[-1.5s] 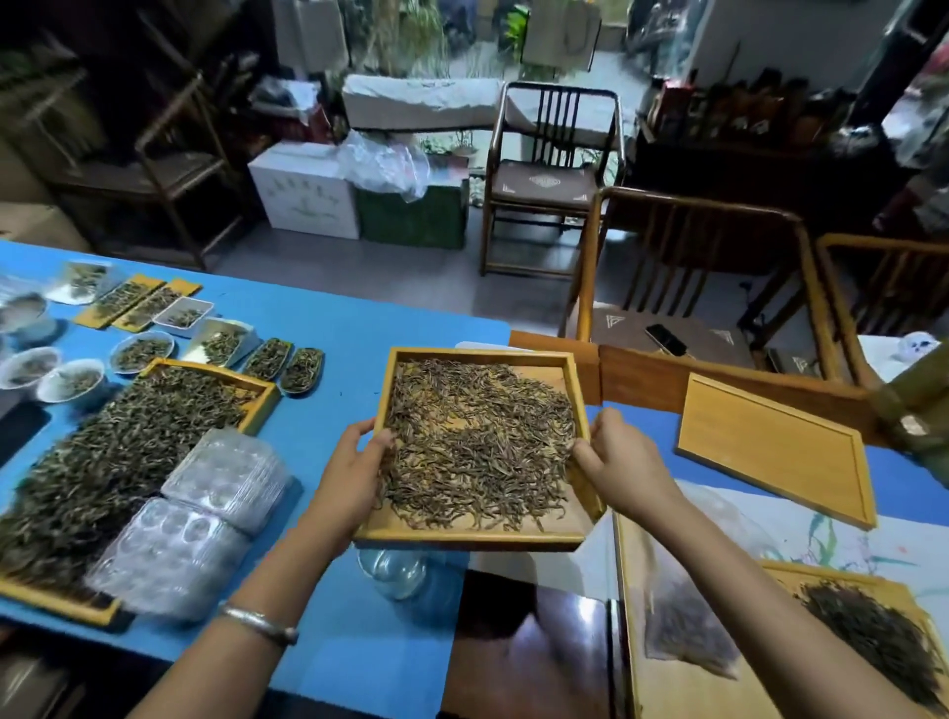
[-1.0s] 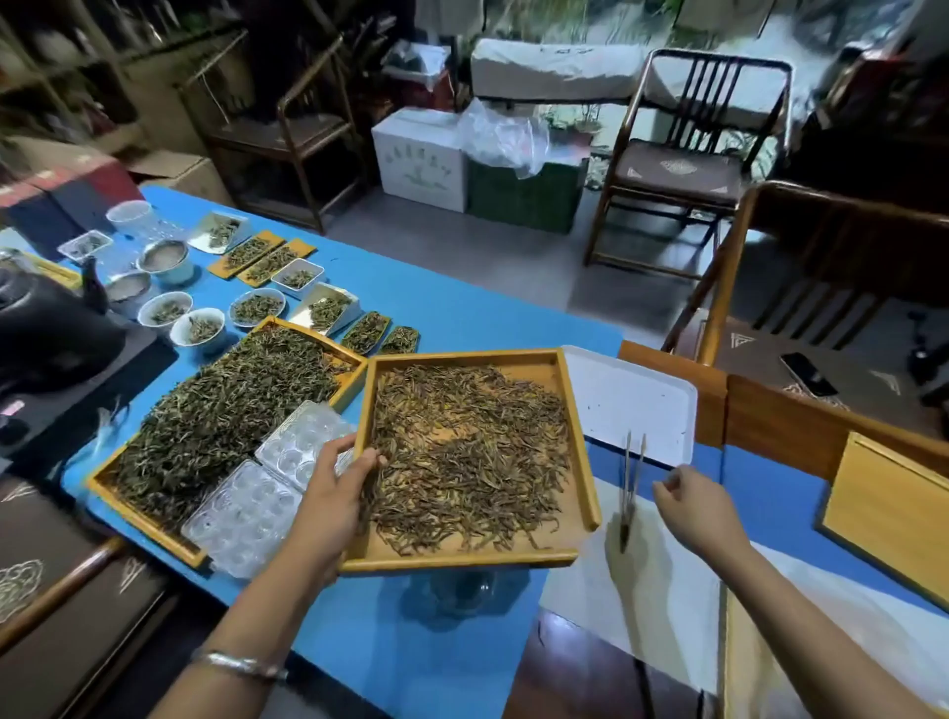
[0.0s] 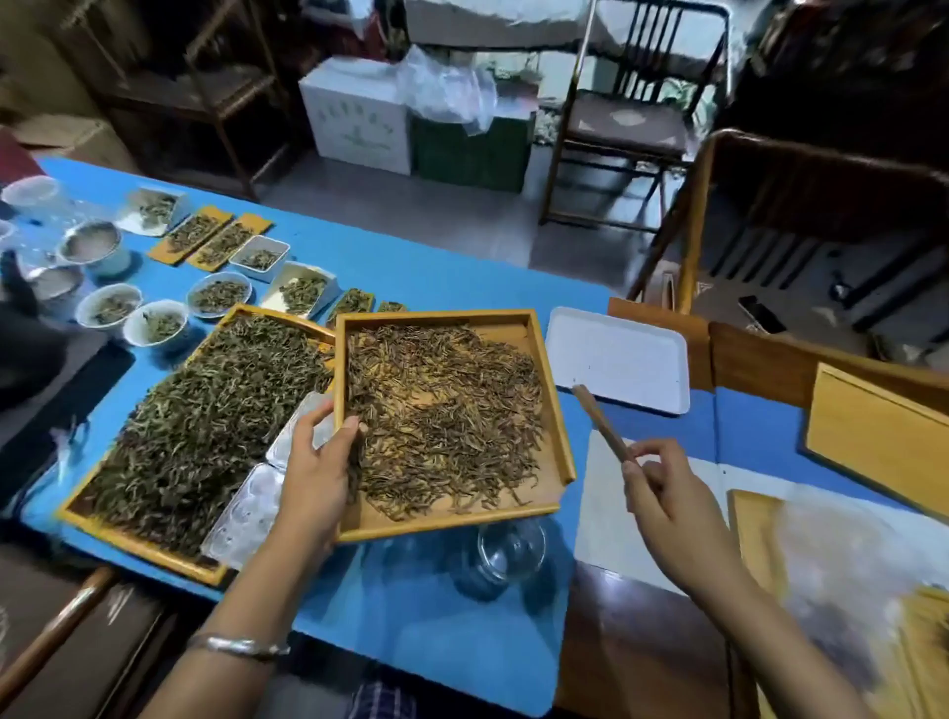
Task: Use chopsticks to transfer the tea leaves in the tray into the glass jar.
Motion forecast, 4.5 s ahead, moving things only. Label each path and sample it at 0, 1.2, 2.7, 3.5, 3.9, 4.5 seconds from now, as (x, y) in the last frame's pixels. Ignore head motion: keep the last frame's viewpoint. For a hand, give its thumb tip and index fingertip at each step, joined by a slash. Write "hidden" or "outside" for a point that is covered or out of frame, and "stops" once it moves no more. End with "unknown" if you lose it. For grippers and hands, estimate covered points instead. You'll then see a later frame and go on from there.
square wooden tea tray: (448, 420) (428, 420) (432, 426) (433, 425) stops
wooden chopstick-like tea tongs: (617, 442) (523, 539) (517, 544) (510, 519) (536, 552) (470, 489)
batch of brown dried tea leaves: (443, 418) (424, 414) (431, 421) stops
left hand: (353, 416)/(348, 399) (347, 394)/(345, 373) (358, 398)/(354, 373) stops
right hand: (626, 465)/(625, 459) (532, 569)/(536, 543) (526, 566)/(531, 537) (518, 542)/(523, 514) (554, 594)/(557, 571) (475, 508)/(483, 479)

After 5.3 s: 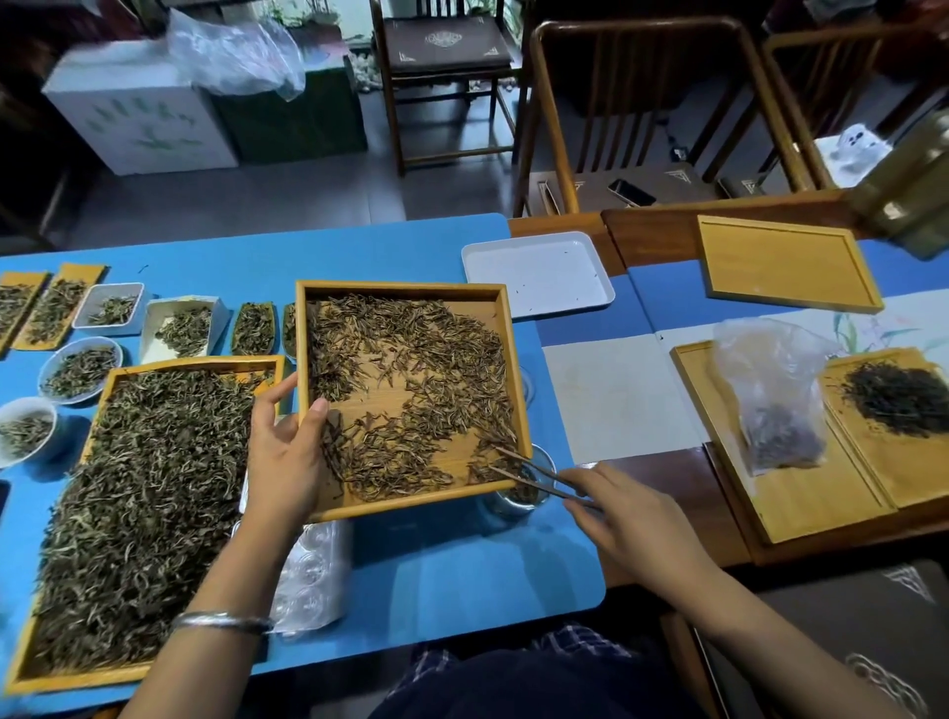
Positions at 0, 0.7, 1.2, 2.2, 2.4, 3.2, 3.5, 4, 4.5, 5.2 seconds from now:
wooden chopstick-like tea tongs: (546, 479) (505, 462) (508, 477) (575, 475) (545, 444) (563, 492) (572, 499) (524, 466) (507, 476) (556, 487)
batch of brown dried tea leaves: (415, 391) (419, 389) (421, 387) (425, 381) (424, 381) (428, 379) (428, 383) (438, 397) (446, 391) (455, 388)
right hand: (566, 499)/(555, 472) (529, 491)/(519, 462) (533, 504)/(522, 478) (600, 507)/(592, 478) (561, 466)/(559, 440) (591, 513)/(581, 488) (606, 529)/(597, 505) (552, 493)/(545, 465) (534, 504)/(529, 476) (580, 519)/(575, 487)

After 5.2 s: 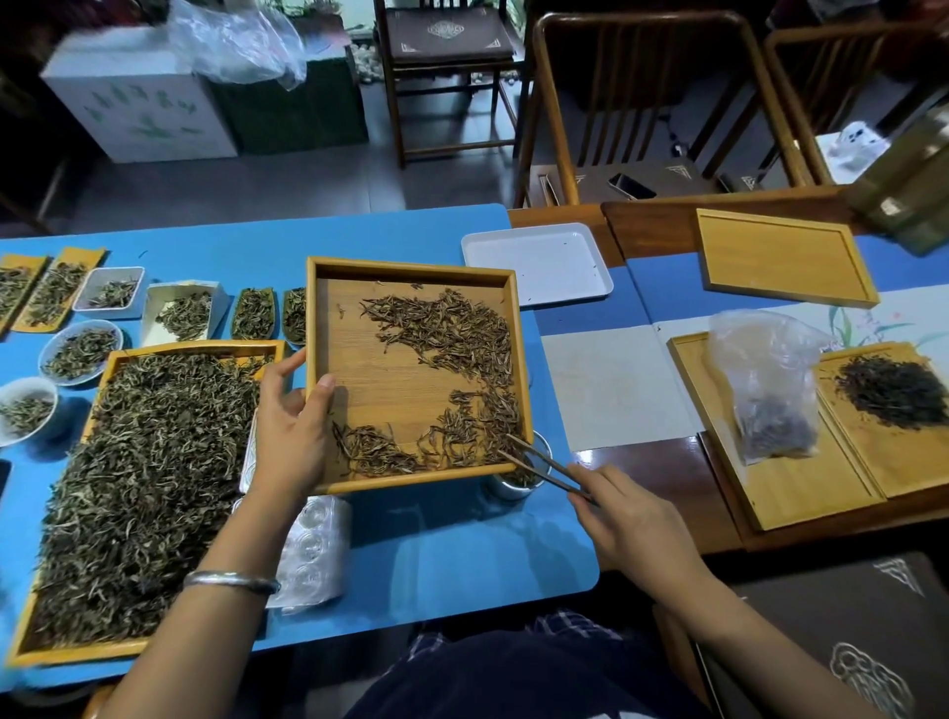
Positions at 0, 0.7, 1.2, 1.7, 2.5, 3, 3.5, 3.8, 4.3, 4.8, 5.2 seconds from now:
wooden chopstick-like tea tongs: (552, 470) (540, 453) (547, 471) (565, 464) (525, 412) (539, 457) (564, 482) (510, 455) (403, 465) (485, 459) (527, 463)
batch of brown dried tea leaves: (454, 371) (454, 368) (454, 365) (441, 362) (465, 379) (470, 388) (473, 392) (473, 390) (475, 388) (478, 390) (485, 384)
right hand: (575, 501)/(571, 470) (568, 484)/(564, 455) (582, 509)/(577, 478) (588, 492)/(588, 472) (543, 440)/(545, 426) (558, 492)/(553, 467) (590, 515)/(580, 485) (542, 491)/(531, 457) (439, 483)/(421, 453) (515, 479)/(498, 447) (561, 485)/(543, 451)

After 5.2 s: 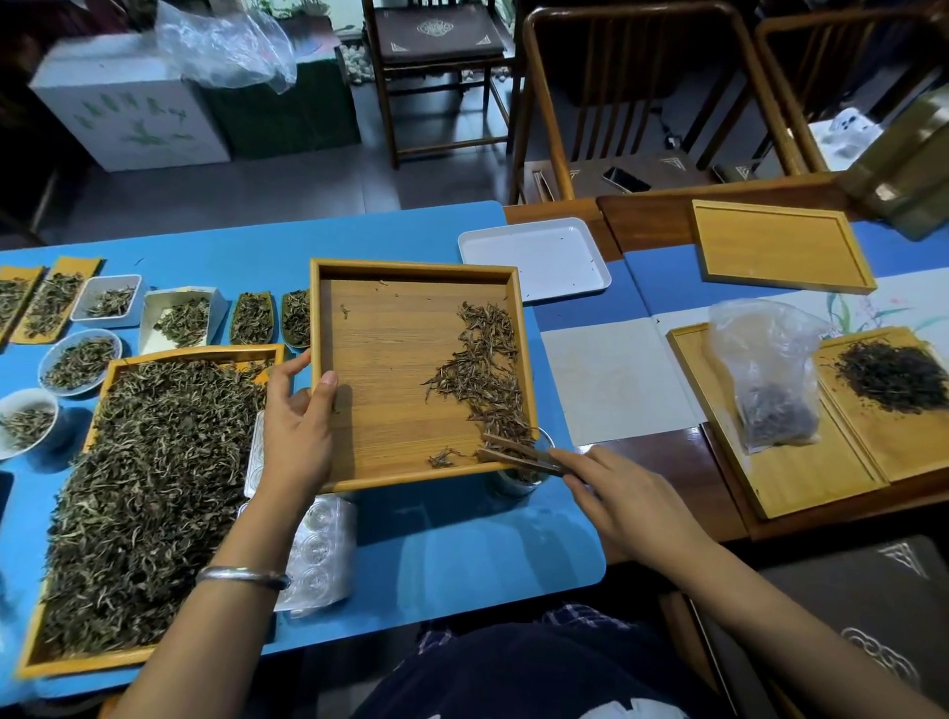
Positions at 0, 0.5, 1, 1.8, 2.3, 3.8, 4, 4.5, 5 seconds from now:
wooden chopstick-like tea tongs: (531, 458) (561, 469) (570, 449) (507, 452) (550, 453) (557, 467) (564, 468) (412, 413) (441, 435)
batch of brown dried tea leaves: (486, 381) (488, 381) (487, 381) (488, 380) (489, 373) (495, 385) (496, 386) (495, 355) (492, 363)
left hand: (328, 374)/(315, 358) (331, 372)/(315, 354) (330, 372)/(318, 354) (308, 367)/(317, 356) (313, 367)/(319, 357) (317, 365)/(317, 354) (317, 364)/(318, 352) (301, 364)/(317, 352) (300, 363)/(314, 350)
right hand: (566, 479)/(546, 446) (598, 494)/(579, 461) (604, 478)/(593, 456) (555, 460)/(528, 435) (585, 468)/(561, 434) (589, 509)/(583, 475) (598, 512)/(590, 476) (438, 434)/(430, 402) (480, 456)/(465, 422)

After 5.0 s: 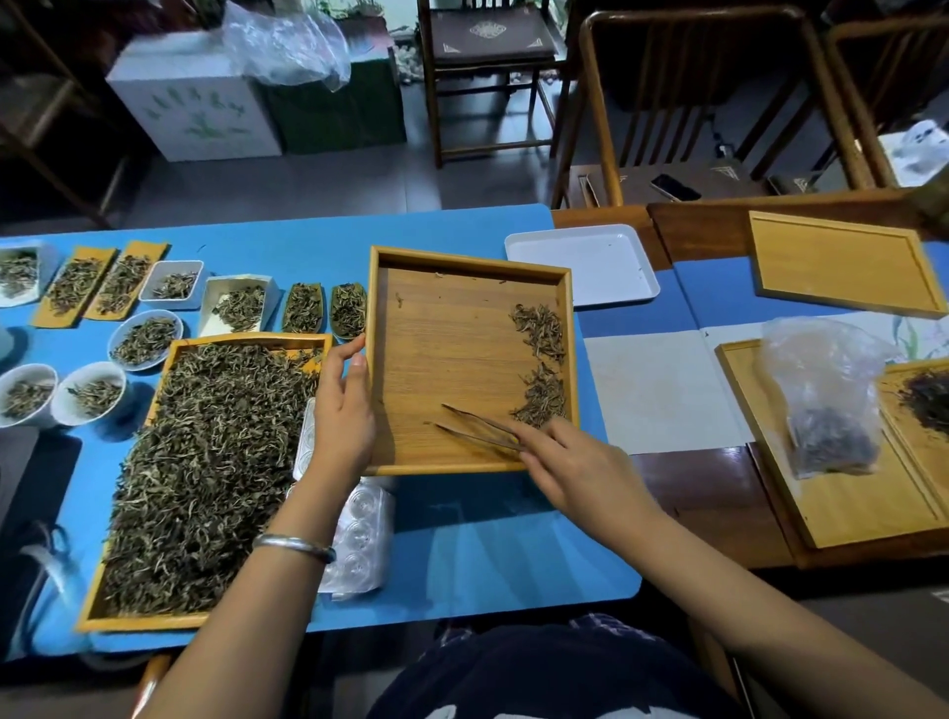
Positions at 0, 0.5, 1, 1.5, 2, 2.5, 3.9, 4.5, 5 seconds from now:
wooden chopstick-like tea tongs: (488, 434) (581, 462) (444, 314) (478, 345) (501, 376) (506, 359) (510, 320) (471, 303) (495, 307)
batch of brown dried tea leaves: (541, 366) (545, 370) (551, 325) (550, 330) (549, 340) (549, 335) (553, 323) (562, 453) (563, 452)
left hand: (356, 354)/(368, 343) (366, 353)/(370, 345) (368, 352)/(374, 342) (372, 354)/(376, 342) (372, 354)/(377, 342) (374, 352)/(378, 341) (382, 348)/(386, 336) stops
right hand: (526, 458)/(512, 424) (611, 503)/(601, 465) (469, 333)/(467, 308) (507, 366)/(501, 335) (524, 405)/(517, 372) (530, 389)/(525, 357) (529, 347)/(528, 319) (497, 324)/(493, 300) (520, 333)/(518, 311)

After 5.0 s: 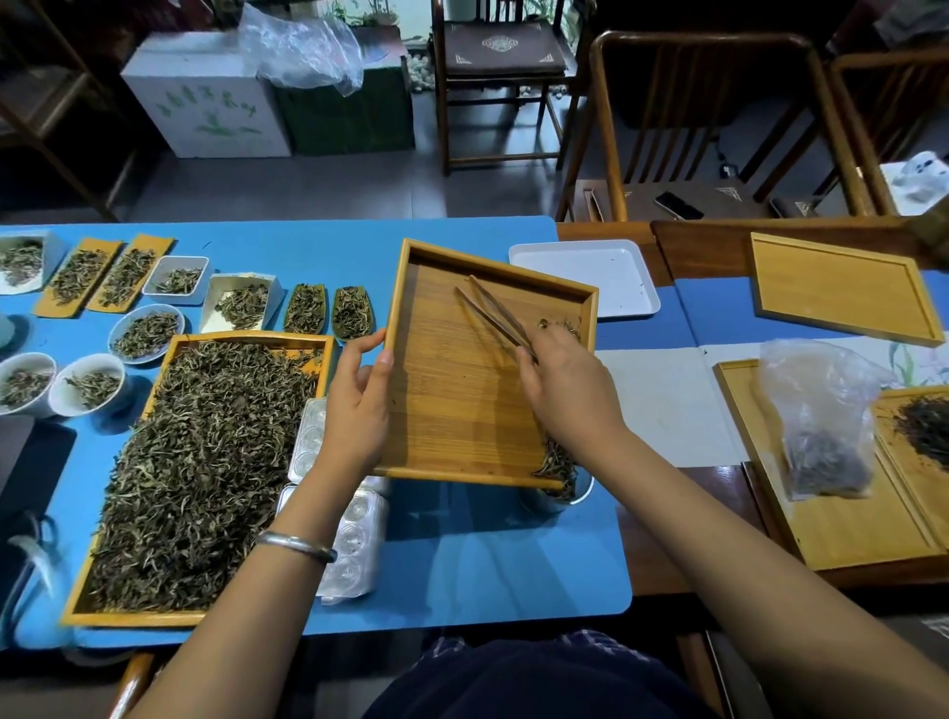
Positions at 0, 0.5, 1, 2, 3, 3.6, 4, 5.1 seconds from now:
wooden chopstick-like tea tongs: (498, 317) (514, 343) (574, 442) (589, 395) (580, 410) (588, 483) (600, 501) (610, 499)
batch of brown dried tea leaves: (559, 464) (560, 339) (558, 391) (558, 417) (559, 428) stops
right hand: (521, 344)/(520, 322) (532, 371)/(532, 340) (588, 493)/(591, 465) (590, 420)/(590, 420) (591, 439)/(595, 409) (614, 541)/(607, 493) (636, 563)/(629, 511) (663, 560)/(643, 504)

